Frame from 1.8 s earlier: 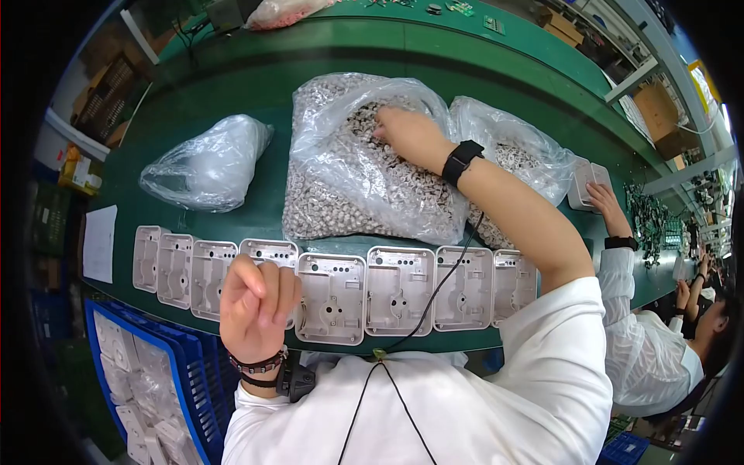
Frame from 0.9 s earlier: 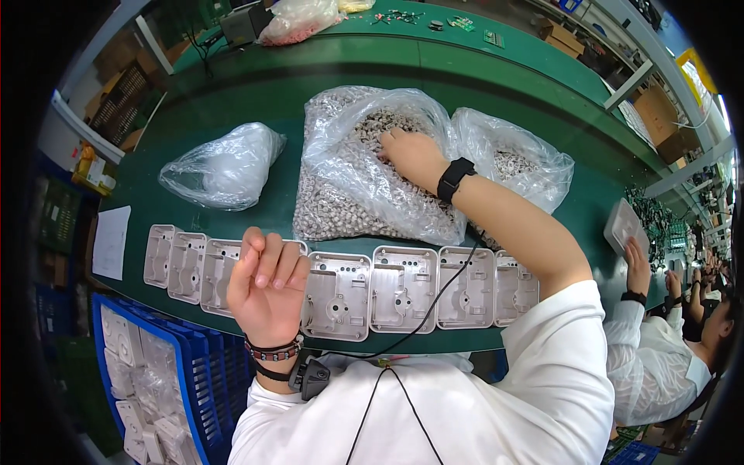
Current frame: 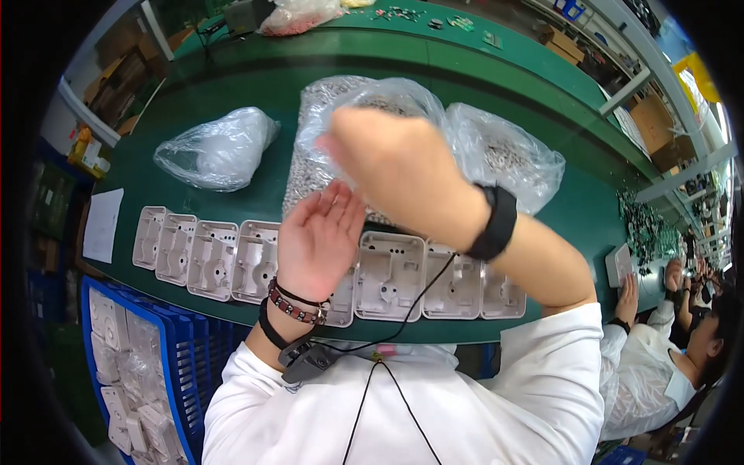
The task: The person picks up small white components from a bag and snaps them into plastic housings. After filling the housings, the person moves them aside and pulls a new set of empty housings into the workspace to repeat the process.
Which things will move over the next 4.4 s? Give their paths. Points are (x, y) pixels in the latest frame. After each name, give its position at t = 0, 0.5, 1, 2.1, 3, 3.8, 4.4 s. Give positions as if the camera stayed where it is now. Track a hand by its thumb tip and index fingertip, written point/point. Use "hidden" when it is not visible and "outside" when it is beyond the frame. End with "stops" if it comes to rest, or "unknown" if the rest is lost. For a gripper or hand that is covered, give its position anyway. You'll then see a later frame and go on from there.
white plastic housing: (176, 248) (176, 248) (176, 248) (186, 237) (170, 236) stops
white plastic housing: (213, 259) (213, 259) (213, 259) (218, 246) (201, 238) stops
white plastic housing: (256, 262) (256, 262) (256, 262) (269, 259) (237, 253) stops
white plastic housing: (338, 300) (338, 300) (338, 300) (330, 280) (288, 262) stops
white plastic housing: (389, 277) hidden hidden (395, 276) (358, 263) stops
white plastic housing: (452, 285) (452, 285) (452, 285) (457, 277) (420, 268) stops
white plastic housing: (503, 291) (503, 291) (503, 291) (517, 287) (476, 272) stops
handful of small white button strips: hidden hidden hidden hidden (358, 295) (447, 293) (386, 230)
left hand: (315, 194)/(332, 186) (375, 225)/(411, 217) (375, 233)/(404, 224) (178, 243)/(157, 238) (391, 296)/(397, 274) (463, 301)/(452, 288) (403, 228)/(388, 216)
right hand: (326, 154)/(343, 148) (380, 278)/(386, 269) (379, 272)/(385, 260) (555, 275)/(547, 271) (537, 270)/(528, 270) (469, 298)/(474, 284) (495, 259)/(494, 252)

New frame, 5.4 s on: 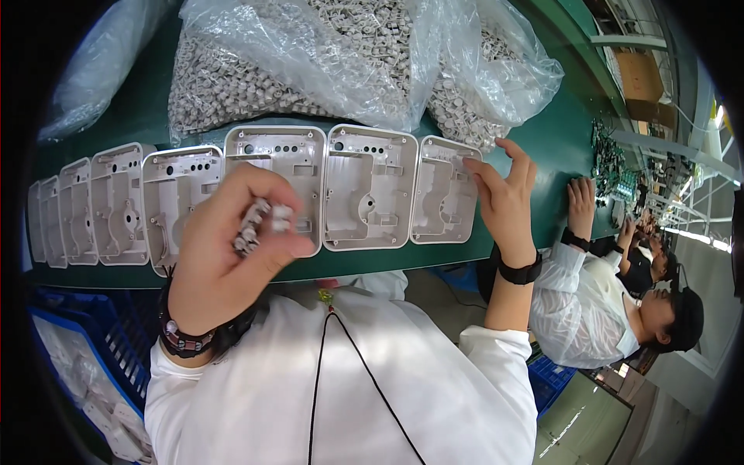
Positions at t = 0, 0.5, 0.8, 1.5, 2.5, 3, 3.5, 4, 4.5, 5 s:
handful of small white button strips: (253, 227) (309, 243) (293, 265) (327, 316) (237, 265) (160, 228) (216, 219) (226, 237) (219, 223) (231, 246)
left hand: (299, 243)/(285, 205) (350, 293)/(327, 228) (342, 320)/(309, 252) (347, 342)/(328, 284) (309, 333)/(248, 243) (130, 205)/(147, 200) (254, 217)/(234, 185) (286, 259)/(230, 204) (273, 253)/(249, 217) (271, 234)/(242, 222)
right hand: (483, 176)/(473, 161) (396, 254)/(381, 236) (329, 292)/(326, 273) (359, 337)/(344, 323) (390, 185)/(398, 174) (386, 158)/(390, 153) (404, 160)/(390, 137) (295, 250)/(281, 222) (279, 224)/(270, 211) (297, 229)/(283, 215)

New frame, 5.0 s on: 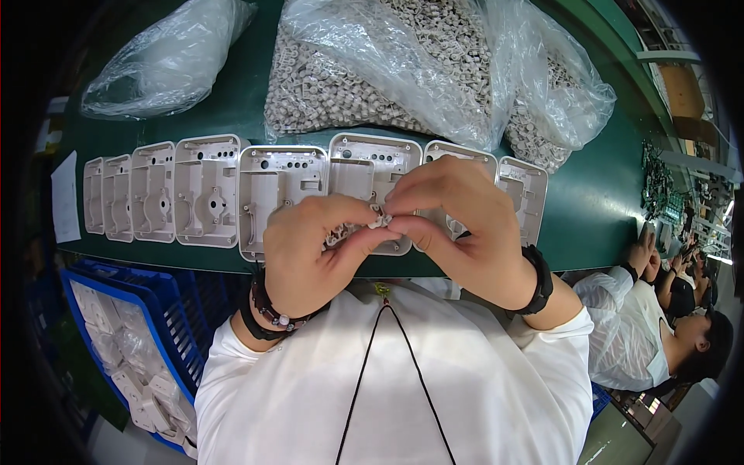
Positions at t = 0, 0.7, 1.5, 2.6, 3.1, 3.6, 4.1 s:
white plastic housing: (117, 198) (117, 198) (117, 198) (117, 198) (117, 198) (117, 198) (146, 195)
white plastic housing: (153, 192) (153, 192) (153, 192) (153, 192) (153, 192) (153, 192) (202, 200)
white plastic housing: (208, 191) (208, 191) (208, 191) (208, 191) (208, 191) (208, 191) (278, 209)
white plastic housing: (277, 188) (277, 188) (277, 188) (277, 188) (277, 188) (277, 188) (355, 197)
white plastic housing: (372, 177) (372, 177) (372, 177) (372, 177) (372, 177) (372, 177) (445, 195)
white plastic housing: (459, 160) (459, 160) (459, 160) (459, 160) (459, 160) (459, 160) (518, 201)
handful of small white button strips: (343, 234) (246, 221) (278, 234) hidden (197, 252) hidden hidden
left hand: (380, 227)/(359, 213) (233, 192)/(232, 170) (264, 176)/(304, 148) (208, 205)/(213, 198) (181, 220)/(184, 213) (137, 213)/(131, 204) (101, 205)/(92, 205)
right hand: (405, 224)/(400, 210) (393, 162)/(390, 153) (322, 214)/(297, 194) (307, 158)/(306, 151) (307, 161)/(307, 155) (516, 193)/(501, 151) (524, 226)/(543, 197)

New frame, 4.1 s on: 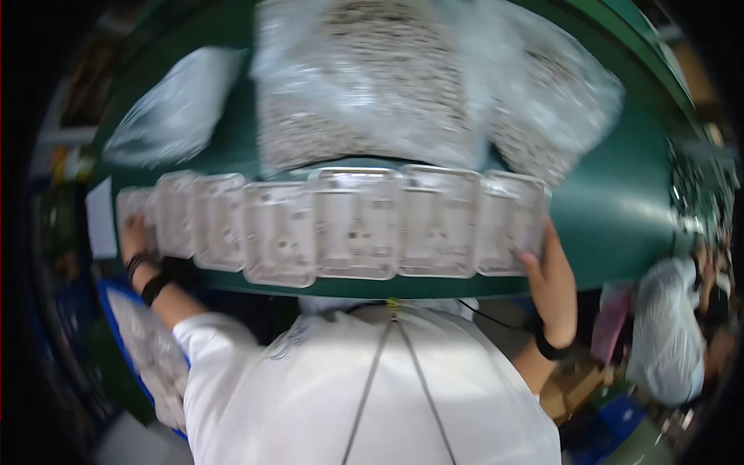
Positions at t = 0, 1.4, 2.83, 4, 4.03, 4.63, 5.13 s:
white plastic housing: (136, 212) (143, 203) hidden (163, 211) stops
white plastic housing: (176, 214) (166, 212) hidden (196, 217) stops
white plastic housing: (220, 222) (211, 212) hidden (244, 206) stops
white plastic housing: (280, 232) (262, 225) hidden (305, 200) stops
white plastic housing: (356, 223) (333, 238) hidden (367, 268) stops
white plastic housing: (439, 221) (417, 229) hidden (488, 229) stops
white plastic housing: (510, 224) (492, 229) hidden (540, 237) stops
white plastic housing: hidden (550, 223) hidden (586, 241) stops
handful of small white button strips: hidden hidden hidden (372, 221) (375, 221) (362, 241) (354, 250)
left hand: (140, 217)/(132, 216) (159, 209)/(151, 208) (250, 151)/(306, 139) (372, 234)/(389, 213) (374, 236)/(391, 214) (365, 252)/(373, 246) (381, 262)/(375, 244)
right hand: (527, 251)/(548, 219) (572, 236)/(587, 232) (261, 239)/(268, 206) (379, 237)/(396, 227) (382, 234)/(398, 226) (388, 242)/(391, 226) (422, 267)/(425, 237)

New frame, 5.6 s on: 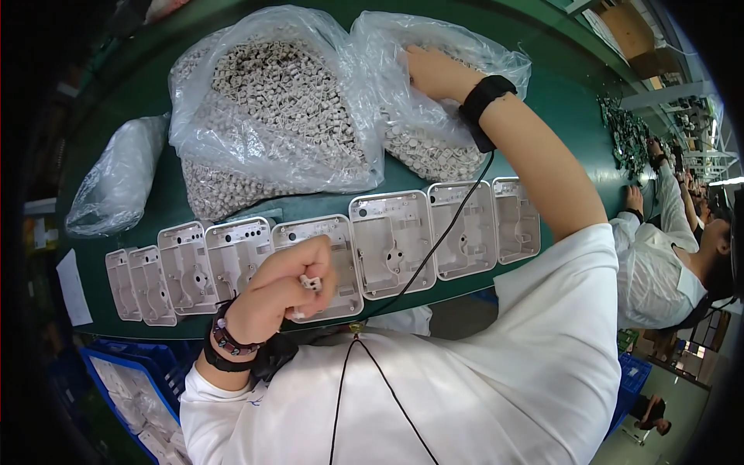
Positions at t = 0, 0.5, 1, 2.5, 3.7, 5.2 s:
handful of small white button strips: (309, 282) (296, 260) (381, 231) hidden hidden (435, 200)
handful of small white round buttons: hidden (425, 48) (472, 258) hidden hidden (521, 204)
left hand: (312, 290)/(316, 278) (318, 186)/(313, 228) (421, 240)/(408, 240) (496, 240)/(501, 223) (479, 232)/(480, 218) (477, 205)/(467, 218)
right hand: (400, 79)/(397, 68) (414, 40)/(422, 51) (472, 195)/(442, 209) (555, 201)/(560, 194) (522, 195)/(507, 193) (483, 224)/(479, 201)

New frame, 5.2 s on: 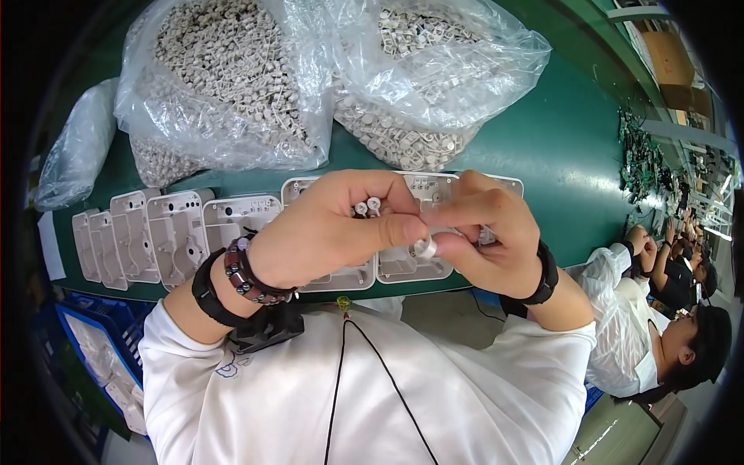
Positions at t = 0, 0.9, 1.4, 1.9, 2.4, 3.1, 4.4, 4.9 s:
handful of small white button strips: (367, 208) hidden hidden hidden (335, 171) (258, 191) hidden (195, 263)
handful of small white round buttons: (484, 236) hidden hidden hidden hidden (409, 178) hidden hidden
left hand: (421, 225)/(409, 236) (379, 240)/(381, 226) (358, 250)/(372, 232) (394, 236)/(388, 213) (374, 200)/(371, 182) (312, 199)/(320, 179) (242, 249)/(239, 226) (222, 260)/(218, 241)
right hand: (426, 248)/(425, 222) (430, 196)/(429, 192) (425, 196)/(416, 187) (394, 188)/(376, 145) (405, 175)/(385, 129) (351, 185)/(338, 174) (339, 197)/(304, 193) (247, 196)/(236, 167)

